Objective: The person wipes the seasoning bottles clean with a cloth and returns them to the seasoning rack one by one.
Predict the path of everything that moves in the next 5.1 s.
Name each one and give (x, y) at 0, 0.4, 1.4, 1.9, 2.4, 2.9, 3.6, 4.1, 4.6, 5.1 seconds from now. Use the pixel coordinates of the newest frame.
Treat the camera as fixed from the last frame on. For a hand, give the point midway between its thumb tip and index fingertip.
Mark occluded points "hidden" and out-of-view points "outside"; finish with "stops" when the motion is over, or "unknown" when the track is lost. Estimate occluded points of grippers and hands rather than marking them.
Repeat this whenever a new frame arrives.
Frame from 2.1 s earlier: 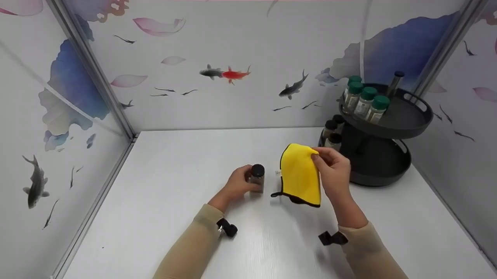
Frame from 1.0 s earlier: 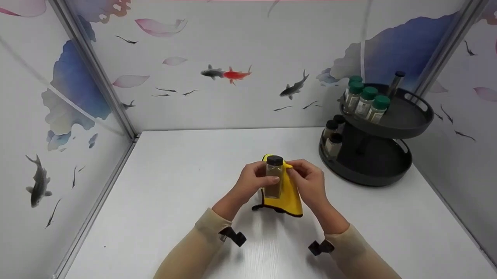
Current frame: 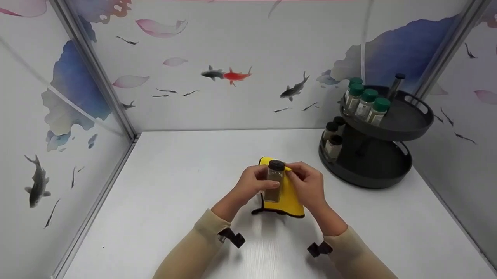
black-capped seasoning bottle: (274, 181) (268, 177) (277, 180) (272, 176) (276, 182) (269, 177) (275, 182) (265, 171) (261, 164) (276, 177)
yellow cloth with black trim: (287, 193) (284, 189) (287, 191) (285, 187) (287, 194) (284, 187) (286, 194) (278, 189) (270, 197) (281, 201)
left hand: (284, 177) (278, 174) (285, 176) (281, 174) (285, 178) (278, 173) (284, 179) (273, 167) (268, 160) (285, 177)
right hand: (288, 168) (285, 171) (289, 169) (287, 171) (290, 169) (285, 172) (288, 170) (279, 177) (277, 178) (289, 172)

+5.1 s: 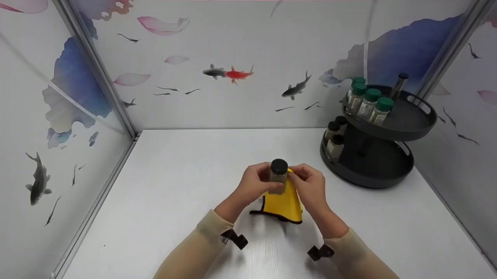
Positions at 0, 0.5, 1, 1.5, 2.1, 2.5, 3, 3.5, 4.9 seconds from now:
black-capped seasoning bottle: (278, 177) (275, 175) (264, 164) (266, 164) (280, 178) (275, 174) (264, 164) (260, 161) (253, 174)
yellow cloth with black trim: (283, 200) (286, 187) (272, 194) (272, 200) (288, 195) (285, 183) (275, 188) (272, 191) (308, 177)
left hand: (287, 176) (284, 172) (272, 161) (274, 162) (288, 175) (285, 171) (273, 161) (266, 158) (255, 171)
right hand: (290, 171) (288, 172) (280, 179) (283, 177) (292, 169) (289, 172) (279, 180) (279, 179) (324, 154)

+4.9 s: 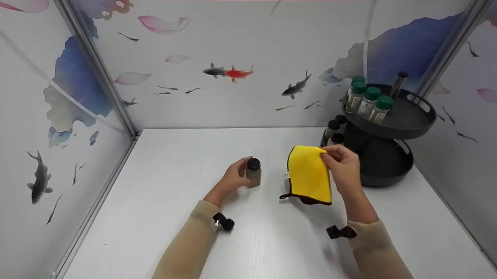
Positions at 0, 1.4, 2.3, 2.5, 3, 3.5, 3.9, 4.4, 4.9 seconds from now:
black-capped seasoning bottle: (253, 173) (269, 173) (272, 171) (276, 175) (276, 175) (273, 173) (276, 177) (277, 175) (266, 163)
yellow cloth with black trim: (308, 175) (294, 179) (284, 183) (287, 190) (287, 193) (285, 190) (288, 195) (287, 193) (277, 188)
left hand: (255, 170) (277, 170) (281, 168) (285, 171) (285, 172) (283, 169) (286, 174) (286, 172) (274, 158)
right hand: (324, 152) (304, 160) (288, 172) (291, 168) (291, 168) (288, 171) (292, 168) (292, 168) (280, 176)

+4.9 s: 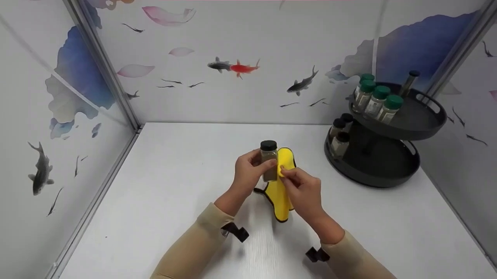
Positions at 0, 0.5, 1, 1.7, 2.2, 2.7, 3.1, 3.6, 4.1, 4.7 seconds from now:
black-capped seasoning bottle: (269, 160) (267, 157) (275, 164) (284, 175) (283, 176) (282, 175) (278, 170) (274, 165) (279, 169) (285, 173)
yellow cloth with black trim: (280, 187) (272, 196) (281, 201) (295, 197) (294, 192) (291, 195) (285, 199) (280, 201) (291, 195) (291, 195)
left hand: (278, 156) (274, 153) (282, 159) (292, 170) (293, 171) (291, 170) (288, 165) (283, 161) (288, 168) (294, 171)
right hand: (284, 175) (284, 174) (290, 172) (298, 165) (300, 164) (297, 166) (290, 170) (285, 175) (296, 167) (299, 164)

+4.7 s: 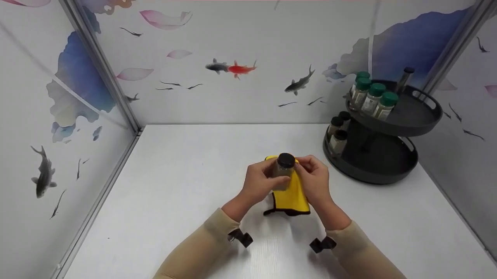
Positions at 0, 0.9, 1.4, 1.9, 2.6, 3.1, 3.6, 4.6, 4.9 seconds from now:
black-capped seasoning bottle: (283, 171) (273, 163) (282, 169) (280, 169) (286, 171) (277, 167) (284, 173) (277, 165) (283, 168)
yellow cloth with black trim: (290, 193) (277, 197) (296, 186) (286, 193) (291, 195) (287, 182) (290, 192) (281, 197) (290, 204)
left hand: (292, 169) (282, 161) (290, 169) (288, 167) (295, 172) (287, 165) (293, 170) (287, 163) (293, 170)
right hand: (297, 162) (288, 171) (303, 160) (294, 165) (297, 164) (294, 165) (298, 163) (289, 170) (293, 171)

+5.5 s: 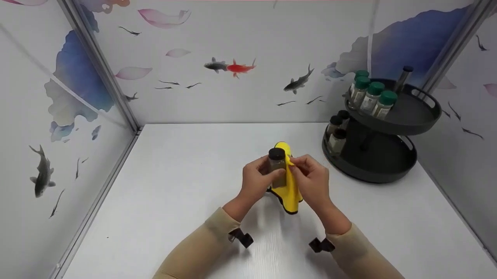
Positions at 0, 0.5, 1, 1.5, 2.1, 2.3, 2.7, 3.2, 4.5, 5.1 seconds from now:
black-capped seasoning bottle: (277, 167) (265, 158) (262, 155) (260, 169) (264, 173) (263, 173) (260, 175) (263, 168) (273, 170) (278, 173)
yellow cloth with black trim: (289, 183) (275, 184) (274, 193) (309, 176) (306, 174) (306, 175) (302, 176) (299, 175) (287, 187) (289, 190)
left hand: (286, 163) (272, 153) (267, 151) (266, 167) (269, 171) (268, 173) (268, 178) (272, 170) (281, 169) (286, 172)
right hand: (293, 164) (279, 176) (283, 177) (318, 153) (321, 150) (322, 150) (318, 152) (314, 153) (289, 167) (292, 165)

